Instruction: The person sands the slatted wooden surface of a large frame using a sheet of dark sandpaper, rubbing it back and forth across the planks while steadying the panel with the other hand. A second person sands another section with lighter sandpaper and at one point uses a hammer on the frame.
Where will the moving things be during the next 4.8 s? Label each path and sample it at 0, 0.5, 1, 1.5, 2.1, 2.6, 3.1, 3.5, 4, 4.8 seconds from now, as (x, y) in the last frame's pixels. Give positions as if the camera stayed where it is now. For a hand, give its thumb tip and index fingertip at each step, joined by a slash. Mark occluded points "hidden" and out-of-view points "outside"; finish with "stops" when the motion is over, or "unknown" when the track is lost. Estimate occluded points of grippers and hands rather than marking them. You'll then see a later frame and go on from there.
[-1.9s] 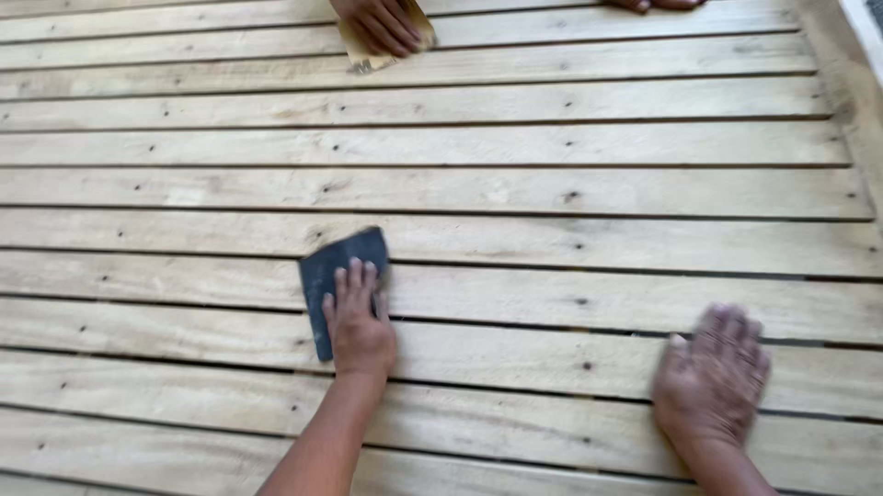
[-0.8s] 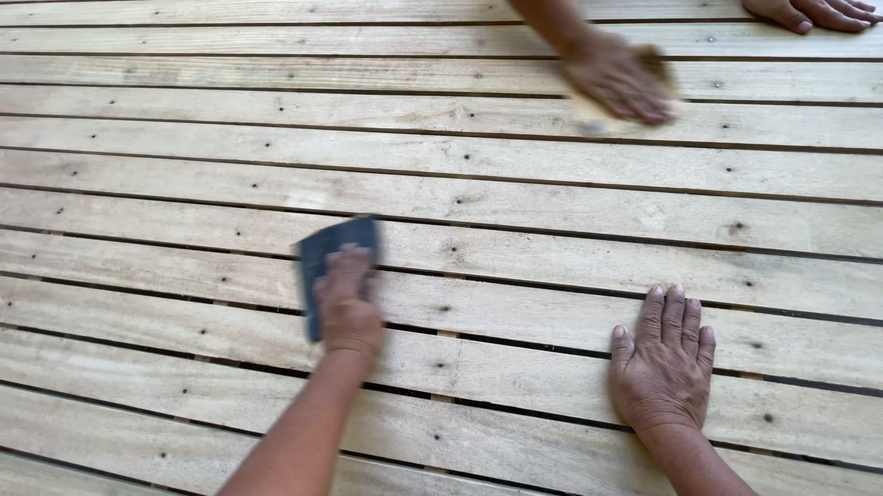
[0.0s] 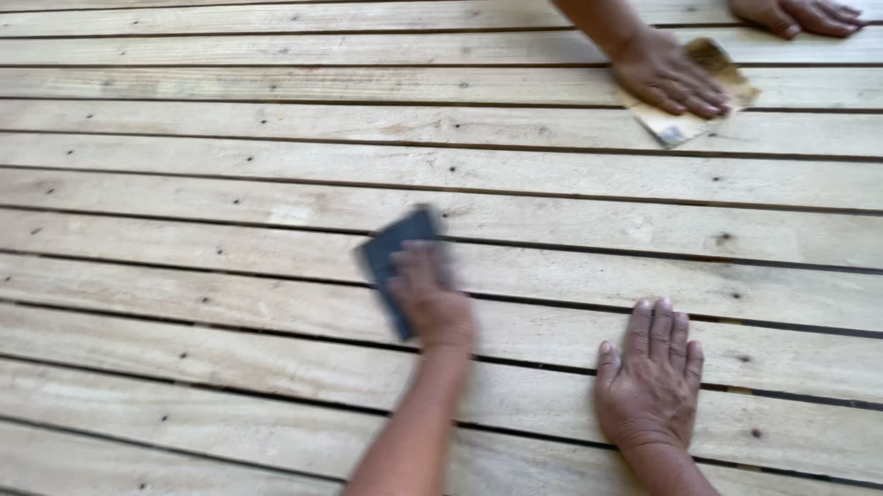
dark sandpaper sheet: (406, 266) (379, 243) (433, 232) (517, 239) (631, 265) (681, 259) (680, 248) (517, 223) (723, 233) (609, 209)
left hand: (444, 270)/(425, 241) (425, 252)/(404, 213) (455, 254)/(460, 210) (520, 277)/(546, 219) (633, 311)/(664, 258) (699, 304)/(709, 248) (710, 280)/(708, 231) (540, 236)/(550, 193) (734, 265)/(760, 226) (604, 240)/(603, 211)
right hand: (609, 342)/(652, 298) (585, 353)/(630, 310) (583, 359)/(624, 318) (573, 355)/(610, 307) (739, 346)/(767, 296) (794, 337)/(840, 295) (792, 345)/(852, 311) (795, 341)/(858, 306) (819, 341)/(874, 304) (766, 313)/(821, 280)

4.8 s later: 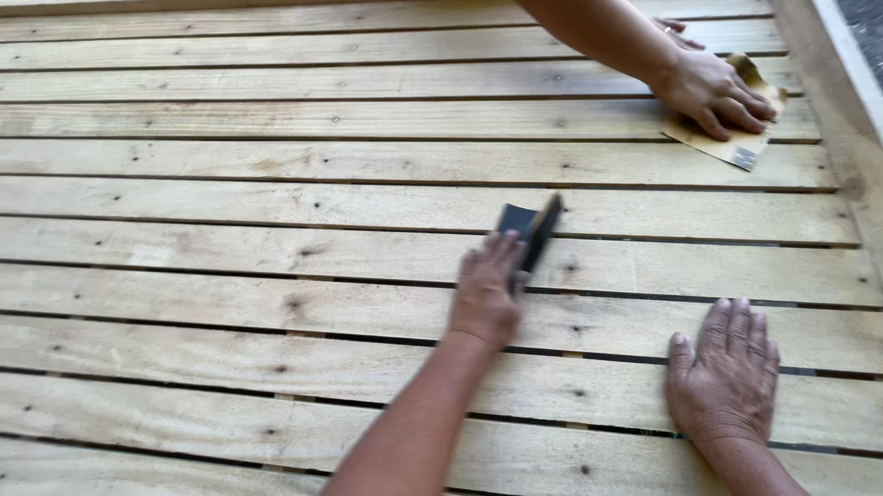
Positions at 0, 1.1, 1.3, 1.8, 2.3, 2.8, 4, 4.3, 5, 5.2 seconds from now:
dark sandpaper sheet: (526, 238) (624, 234) (479, 239) (708, 231) (662, 236) (454, 238) (255, 233) (393, 241) (376, 265) (200, 253)
left hand: (520, 270)/(521, 239) (636, 271)/(654, 227) (517, 269)/(510, 213) (732, 274)/(743, 231) (678, 270)/(695, 224) (489, 247)/(478, 201) (295, 238)/(278, 203) (398, 274)/(416, 227) (384, 298)/(402, 252) (239, 250)/(228, 227)
right hand: (681, 336)/(731, 301) (692, 325)/(744, 286) (680, 328)/(737, 290) (684, 338)/(731, 299) (696, 322)/(743, 285) (713, 309)/(760, 276) (489, 300)/(528, 266) (496, 301)/(532, 267) (501, 300)/(535, 265) (503, 296)/(540, 262)

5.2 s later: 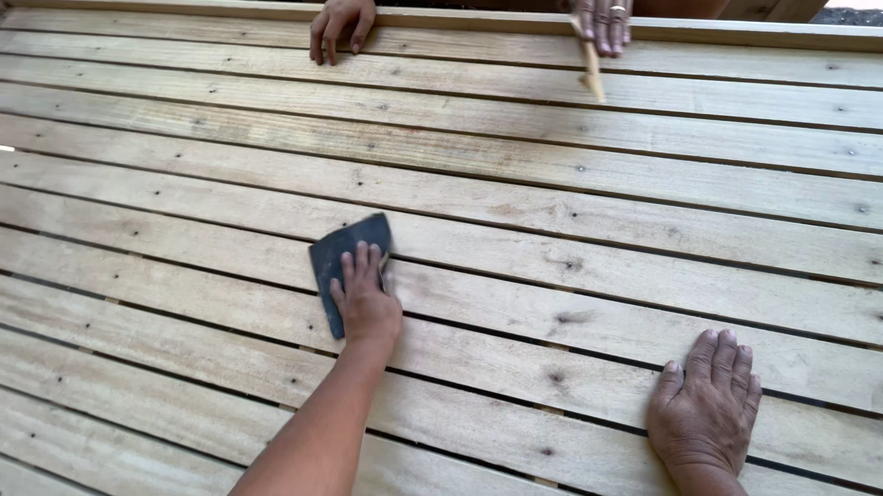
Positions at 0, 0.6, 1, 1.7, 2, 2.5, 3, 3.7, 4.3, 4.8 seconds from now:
dark sandpaper sheet: (352, 269) (352, 242) (419, 249) (382, 233) (303, 246) (243, 247) (339, 255) (181, 218) (174, 203) (283, 221)
left hand: (391, 271)/(379, 244) (379, 258)/(380, 221) (417, 280)/(449, 235) (379, 262)/(410, 217) (329, 265)/(328, 216) (287, 253)/(276, 220) (349, 286)/(364, 237) (216, 227)/(210, 197) (212, 215)/(196, 180) (300, 255)/(311, 212)
right hand: (673, 363)/(718, 331) (546, 328)/(591, 297) (484, 320)/(523, 291) (497, 325)/(540, 296) (495, 323)/(537, 295) (495, 322)/(537, 292) (510, 318)/(553, 289) (372, 284)/(415, 254) (372, 275)/(427, 261) (367, 279)/(420, 265)

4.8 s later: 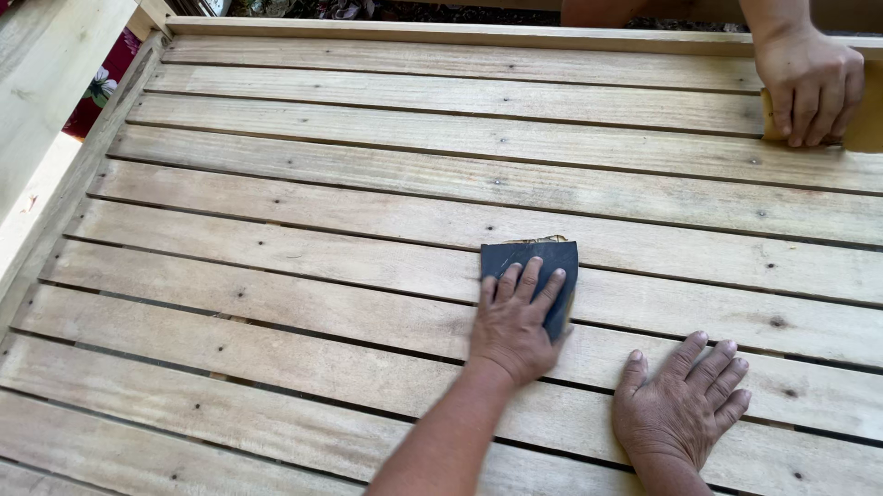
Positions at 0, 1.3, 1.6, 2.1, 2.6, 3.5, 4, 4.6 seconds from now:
dark sandpaper sheet: (528, 288) (384, 273) (536, 292) (465, 283) (387, 268) (283, 241) (347, 258) (328, 257)
left hand: (570, 334)/(560, 276) (431, 294)/(405, 242) (543, 326)/(575, 277) (487, 325)/(493, 269) (402, 289)/(407, 236) (302, 249)/(310, 206) (355, 279)/(377, 232) (334, 286)/(355, 238)
right hand: (638, 354)/(708, 336) (627, 352)/(694, 331) (638, 353)/(705, 332) (510, 327)/(560, 297) (454, 313)/(501, 281) (445, 315)/(488, 280) (445, 315)/(487, 282) (455, 317)/(498, 282)

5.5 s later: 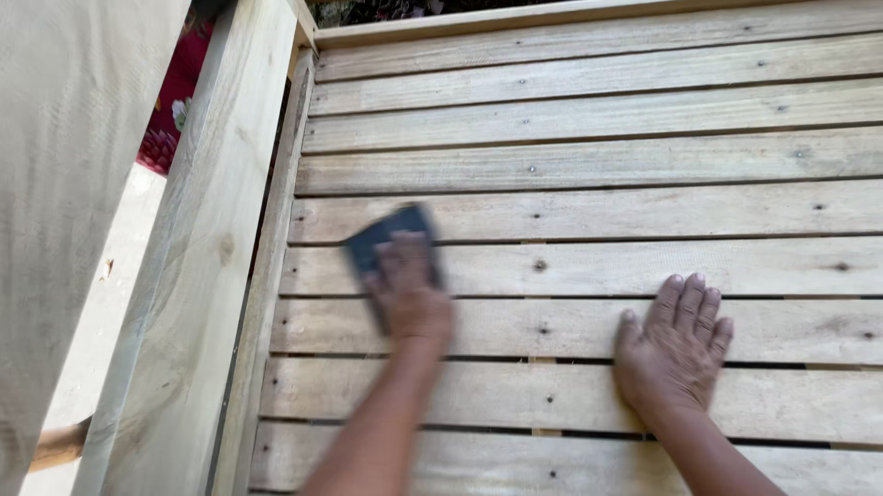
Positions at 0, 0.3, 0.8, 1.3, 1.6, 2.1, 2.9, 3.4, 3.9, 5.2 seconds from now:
dark sandpaper sheet: (395, 262) (403, 279) (455, 303) (489, 314) (334, 315) (323, 324) (499, 354) (475, 353) (385, 336) (544, 340)
left hand: (429, 282)/(415, 224) (428, 290)/(424, 241) (460, 339)/(477, 276) (487, 356)/(505, 297) (380, 329)/(359, 282) (363, 346)/(345, 293) (505, 394)/(505, 330) (502, 372)/(496, 304) (429, 354)/(400, 304) (556, 378)/(556, 306)
right hand: (622, 314)/(671, 274) (554, 324)/(580, 273) (578, 328)/(598, 279) (576, 337)/(608, 292) (599, 345)/(645, 306) (596, 346)/(642, 307) (588, 342)/(634, 300) (622, 350)/(656, 304) (663, 352)/(704, 309) (653, 365)/(694, 319)

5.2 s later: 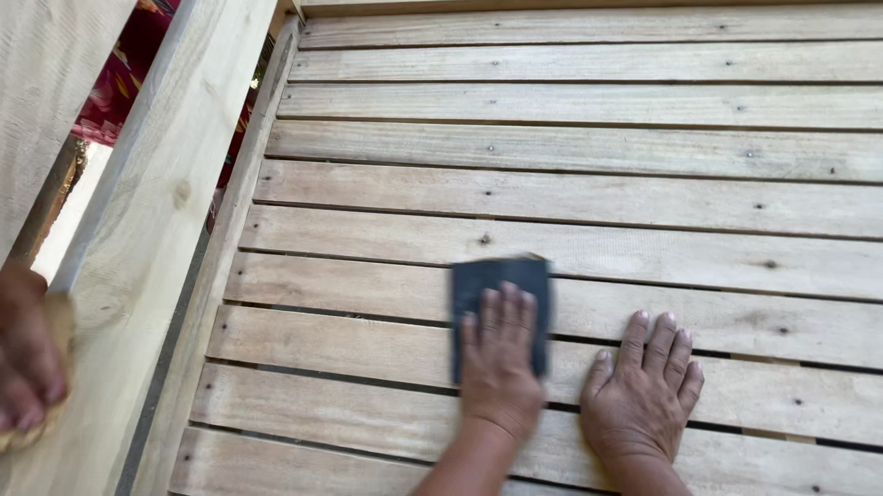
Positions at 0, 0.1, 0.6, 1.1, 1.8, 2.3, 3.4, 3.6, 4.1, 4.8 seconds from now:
dark sandpaper sheet: (501, 318) (501, 327) (484, 264) (327, 254) (429, 278) (269, 329) (455, 331) (624, 354) (531, 331) (645, 365)
left hand: (509, 355)/(515, 286) (497, 375)/(516, 305) (509, 292)/(505, 230) (371, 265)/(351, 225) (443, 300)/(427, 234) (324, 333)/(293, 291) (490, 370)/(490, 302) (637, 389)/(655, 312) (560, 362)/(560, 296) (671, 407)/(671, 347)
right hand: (605, 352)/(650, 312) (608, 352)/(652, 313) (618, 353)/(663, 313) (620, 353)/(665, 313) (619, 348)/(665, 308) (614, 334)/(657, 293) (802, 374)/(836, 332) (796, 379)/(832, 335) (797, 386)/(836, 345) (796, 387)/(835, 346)

